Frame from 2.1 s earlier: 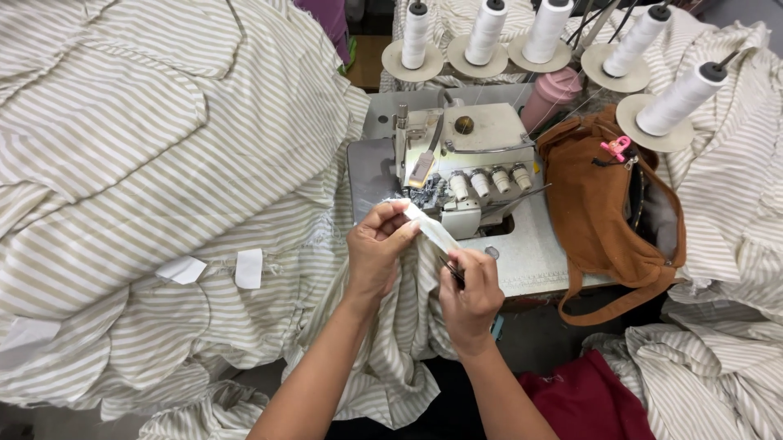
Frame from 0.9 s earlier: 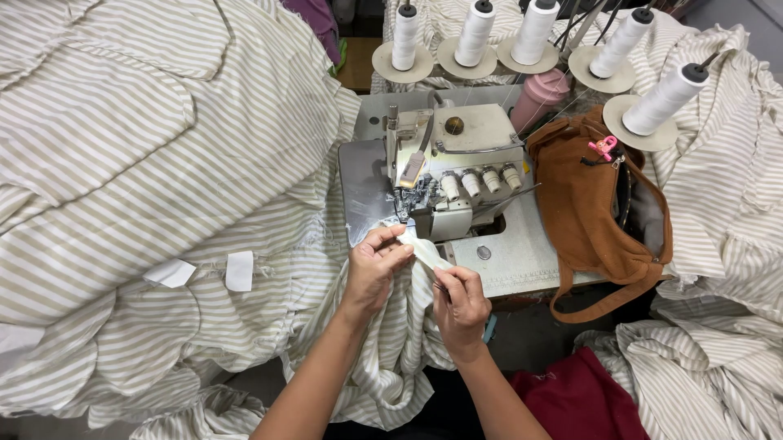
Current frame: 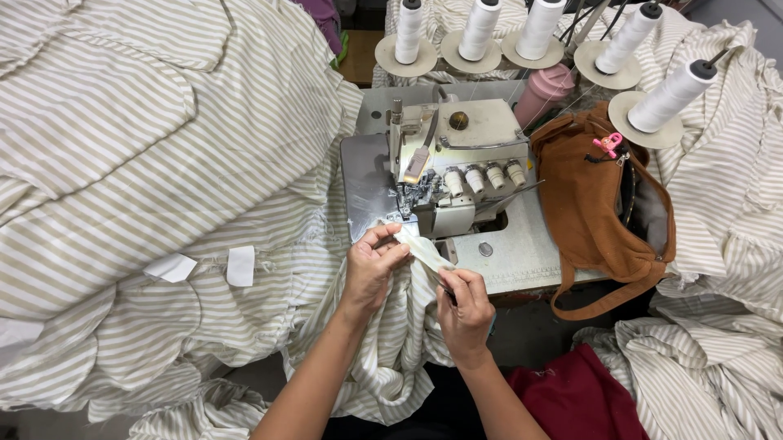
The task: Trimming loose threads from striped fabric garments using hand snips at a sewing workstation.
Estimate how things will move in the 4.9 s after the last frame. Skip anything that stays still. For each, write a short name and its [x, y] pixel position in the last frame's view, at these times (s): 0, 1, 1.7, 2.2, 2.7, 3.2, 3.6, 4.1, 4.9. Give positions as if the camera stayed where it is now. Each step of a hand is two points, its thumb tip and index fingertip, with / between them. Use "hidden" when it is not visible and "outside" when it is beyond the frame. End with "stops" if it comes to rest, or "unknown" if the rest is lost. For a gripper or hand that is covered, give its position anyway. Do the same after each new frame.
dark blue thread snips: [449, 292] [453, 284] [441, 280] [439, 277] [437, 271] [452, 271] [445, 270] stops
left hand: [410, 246]/[400, 225] [411, 254]/[405, 234] [421, 264]/[416, 240] [421, 263]/[416, 241] [420, 262]/[413, 240] [420, 266]/[415, 240] [419, 271]/[421, 246] stops
right hand: [446, 276]/[439, 271] [439, 288]/[430, 287] [427, 281]/[434, 264] [427, 279]/[432, 266] [427, 273]/[426, 264] [432, 270]/[430, 265] stops

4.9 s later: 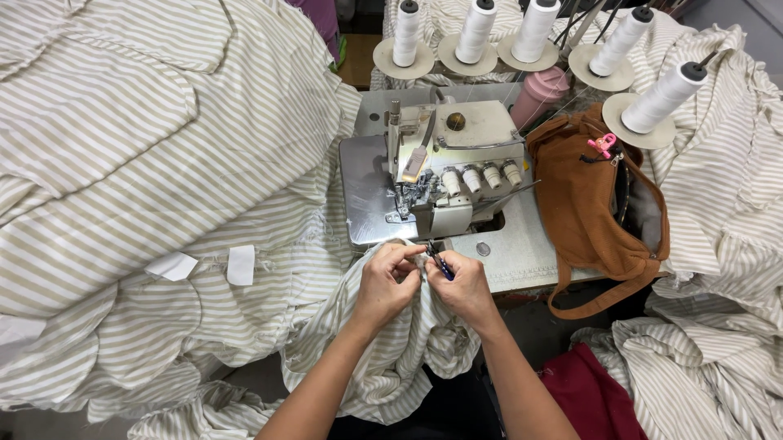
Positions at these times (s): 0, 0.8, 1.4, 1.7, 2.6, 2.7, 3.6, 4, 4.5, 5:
dark blue thread snips: [440, 264] [442, 267] [441, 269] [446, 265] [438, 281] [439, 282] [452, 283] [434, 277] [445, 271] [490, 241]
left hand: [416, 271]/[423, 246] [419, 271]/[416, 247] [417, 271]/[415, 247] [417, 271]/[415, 247] [420, 269]/[414, 246] [420, 270]/[414, 247] [420, 272]/[417, 247] [417, 272]/[422, 253] [414, 276]/[419, 249] [406, 289]/[413, 246]
right hand: [428, 265]/[427, 270] [427, 265]/[427, 272] [424, 267]/[424, 271] [429, 265]/[427, 267] [425, 280]/[429, 276] [426, 281]/[430, 277] [429, 276]/[425, 274] [423, 276]/[428, 282] [424, 270]/[424, 275] [462, 245]/[459, 244]

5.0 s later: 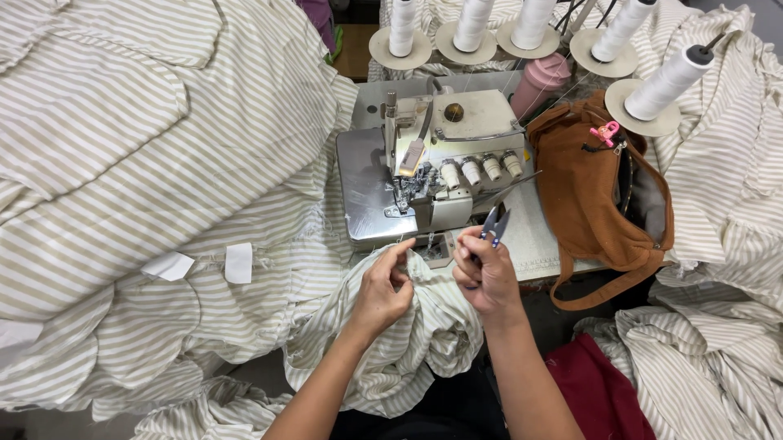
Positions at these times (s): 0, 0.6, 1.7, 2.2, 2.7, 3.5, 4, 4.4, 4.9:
dark blue thread snips: [492, 232] [539, 245] [422, 257] [455, 258] [477, 248] [445, 274] [427, 277] [431, 270] [439, 258]
left hand: [407, 283]/[413, 238] [403, 305]/[398, 248] [398, 303]/[384, 244] [401, 299]/[402, 249] [408, 268]/[398, 251] [401, 260]/[398, 243] [401, 267]/[397, 249] [405, 268]/[403, 251] [408, 268]/[411, 258]
right hand: [463, 238]/[460, 237] [526, 244]/[524, 249] [392, 270]/[396, 266] [427, 251]/[427, 265] [454, 237]/[447, 249] [417, 272]/[414, 268] [413, 271]/[411, 274] stops

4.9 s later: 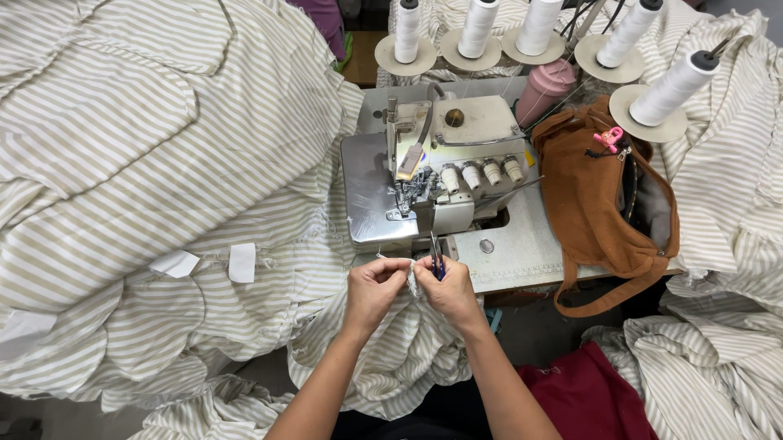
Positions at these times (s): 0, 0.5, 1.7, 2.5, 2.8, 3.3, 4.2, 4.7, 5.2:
dark blue thread snips: [438, 262] [434, 270] [444, 264] [432, 276] [431, 283] [429, 282] [438, 279] [443, 272] [438, 271]
right hand: [411, 270]/[411, 271] [413, 270]/[414, 273] [417, 269]/[416, 269] [432, 279]/[423, 269] [420, 279]/[420, 275] [419, 281]/[419, 281] [420, 275]/[417, 275] stops

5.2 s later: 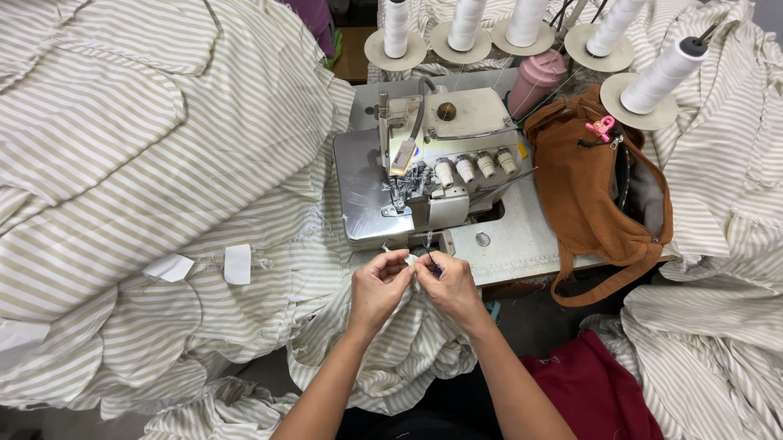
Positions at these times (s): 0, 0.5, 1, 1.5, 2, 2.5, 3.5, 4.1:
dark blue thread snips: [434, 265] [439, 262] [431, 276] [429, 278] [432, 270] [437, 260] [426, 274] [426, 285]
left hand: [411, 271]/[406, 251] [408, 270]/[403, 251] [409, 267]/[401, 249] [410, 269]/[403, 250] [410, 270]/[401, 251] [409, 277]/[397, 246] [402, 273]/[390, 242] [398, 265]/[390, 243]
right hand: [414, 268]/[414, 271] [416, 265]/[414, 265] [418, 279]/[421, 264] [418, 277]/[415, 270] [426, 271]/[421, 265] [413, 257]/[411, 261] [411, 273]/[413, 265] [405, 290]/[417, 273]

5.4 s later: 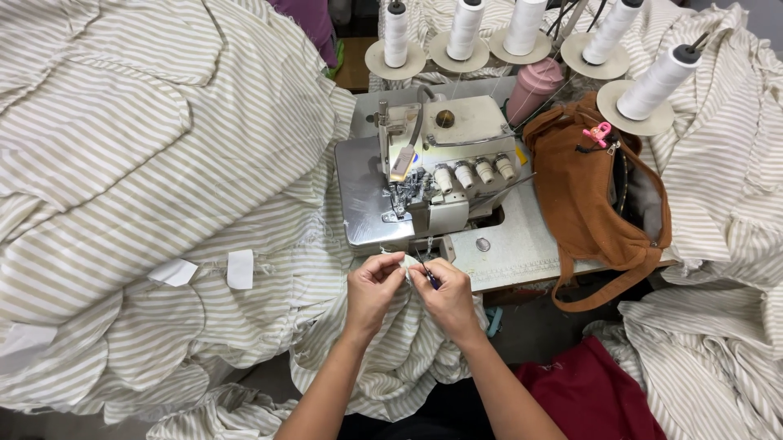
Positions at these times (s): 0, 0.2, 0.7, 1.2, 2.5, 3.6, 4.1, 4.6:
dark blue thread snips: [429, 275] [426, 271] [431, 269] [432, 276] [449, 275] [470, 254] [412, 290] [419, 285]
left hand: [403, 271]/[401, 252] [404, 273]/[404, 253] [405, 272]/[405, 251] [402, 267]/[397, 247] [397, 261]/[400, 247] [389, 254]/[393, 256] stops
right hand: [409, 271]/[409, 272] [411, 272]/[412, 274] [410, 265]/[410, 267] [412, 271]/[411, 274] [431, 270]/[430, 268] [454, 246]/[449, 248] [410, 261]/[390, 284] [417, 258]/[401, 279]

